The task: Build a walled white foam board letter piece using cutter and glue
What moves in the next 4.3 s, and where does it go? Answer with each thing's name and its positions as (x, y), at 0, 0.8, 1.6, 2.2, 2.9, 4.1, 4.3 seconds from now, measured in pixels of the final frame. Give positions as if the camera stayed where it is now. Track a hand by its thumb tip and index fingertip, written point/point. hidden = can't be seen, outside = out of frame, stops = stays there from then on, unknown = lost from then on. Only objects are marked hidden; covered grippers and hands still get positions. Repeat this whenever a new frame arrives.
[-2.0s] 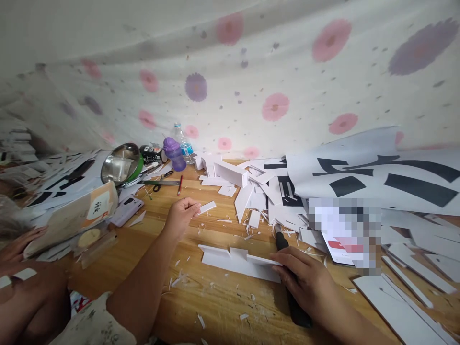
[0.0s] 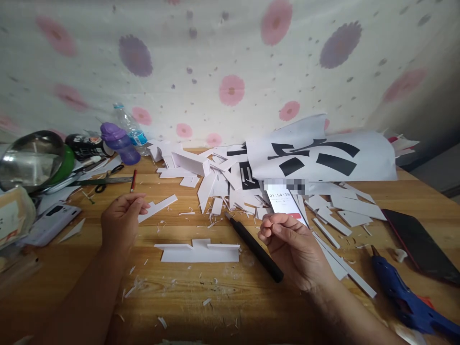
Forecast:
left hand: (142, 197)/(146, 195) (231, 231)/(232, 237) (223, 242)/(225, 251) (226, 238)/(229, 243) (227, 249)/(227, 249) (170, 252)/(169, 243) (166, 248)/(166, 249)
right hand: (272, 226)/(272, 221) (264, 270)/(236, 232) (269, 298)/(236, 244) (288, 260)/(239, 236) (249, 301)/(232, 245) (250, 243)/(241, 222) (256, 245)/(243, 222)

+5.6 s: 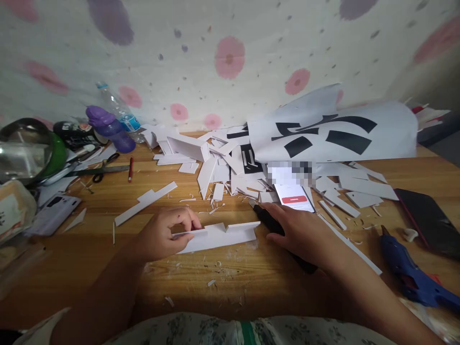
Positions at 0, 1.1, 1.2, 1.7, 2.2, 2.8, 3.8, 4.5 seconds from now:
walled white foam board letter piece: (218, 237) (225, 242) (224, 241) (226, 232) (227, 242) stops
flat white foam strip with tab: (147, 201) (147, 201) (147, 201) (147, 201) (147, 201) (155, 196) (160, 199) (172, 206)
left hand: (192, 231)/(186, 238) (193, 227)/(196, 228) (192, 239)/(197, 228) (184, 263)/(201, 230) (168, 198)/(169, 199) (154, 203)/(153, 191) (159, 193)/(162, 190) (168, 195)/(175, 189)
right hand: (273, 233)/(263, 206) (258, 231)/(247, 235) (260, 229)/(246, 230) (265, 224)/(250, 221) (255, 236)/(253, 245) (257, 238)/(251, 241) (261, 235)/(249, 239) (261, 231)/(252, 230)

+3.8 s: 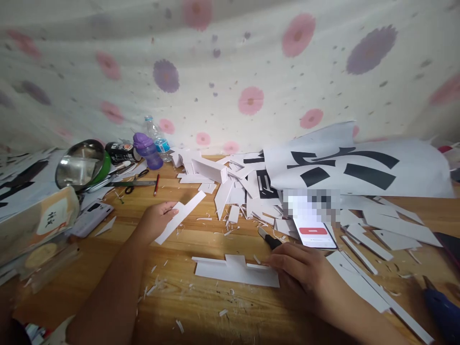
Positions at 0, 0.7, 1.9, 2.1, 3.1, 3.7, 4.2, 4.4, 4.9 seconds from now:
flat white foam strip with tab: (180, 215) (191, 222) (239, 267) (237, 268) stops
left hand: (181, 209)/(182, 206) (190, 212)/(195, 207) (195, 273)/(194, 257) (193, 279)/(194, 256) (192, 268)/(191, 260) (191, 268)/(191, 259) (190, 272)/(192, 263) stops
right hand: (278, 265)/(265, 267) (279, 260)/(269, 257) (284, 283)/(275, 268) (284, 283)/(272, 265) (283, 284)/(281, 266) (283, 280)/(280, 266) (289, 283)/(282, 267) (286, 280)/(281, 267) (283, 280)/(279, 269)

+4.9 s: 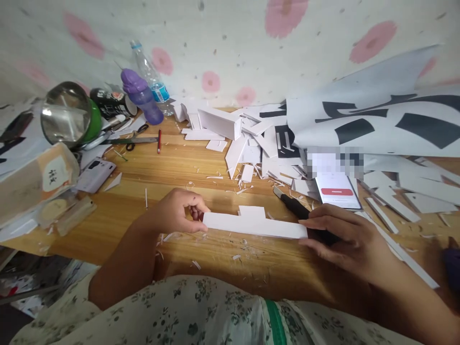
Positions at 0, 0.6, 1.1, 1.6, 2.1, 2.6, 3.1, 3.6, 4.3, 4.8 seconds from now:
left hand: (207, 227)/(205, 219) (208, 220)/(202, 221) (210, 217)/(208, 216) (215, 214)/(209, 212) (213, 212)/(210, 213) (209, 226)/(212, 207) (210, 226)/(208, 213) (210, 230)/(204, 217) stops

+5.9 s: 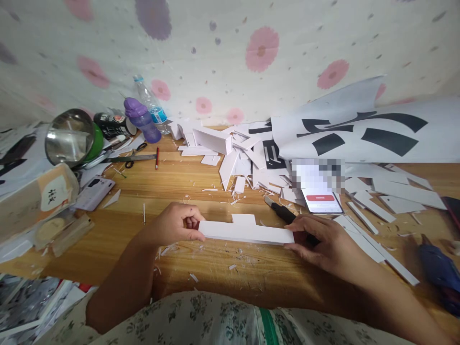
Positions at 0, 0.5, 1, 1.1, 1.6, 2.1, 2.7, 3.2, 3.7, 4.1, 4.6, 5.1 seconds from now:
left hand: (206, 237)/(201, 229) (206, 237)/(200, 230) (201, 236)/(201, 227) stops

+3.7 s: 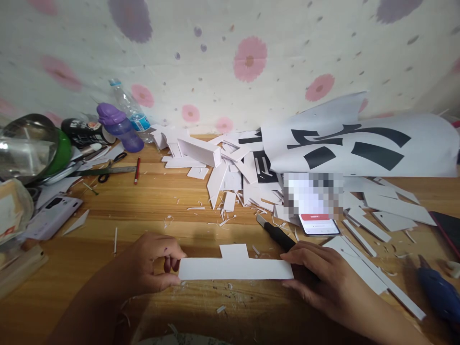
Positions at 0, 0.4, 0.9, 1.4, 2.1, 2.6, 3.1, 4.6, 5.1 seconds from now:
walled white foam board letter piece: (233, 287) (233, 287) (233, 287) (233, 287) (233, 287) (233, 287) (233, 287) (233, 287) (237, 274)
flat white foam strip with tab: (235, 266) (235, 267) (235, 266) (235, 266) (235, 264) (235, 263) (239, 256) (199, 198) (207, 214)
left hand: (176, 274)/(179, 271) (177, 274)/(180, 271) (177, 274)/(181, 270) (178, 274)/(183, 270) (177, 272)/(184, 264) (178, 272)/(189, 258) (178, 272)/(194, 253) (166, 221)/(165, 208) (175, 213)/(170, 196)
right hand: (291, 272)/(285, 266) (291, 273)/(285, 266) (290, 274)/(282, 264) (289, 273)/(282, 265) (288, 272)/(281, 264) (287, 272)/(280, 262) (290, 267)/(286, 254) (288, 260)/(285, 240) (292, 268)/(280, 268)

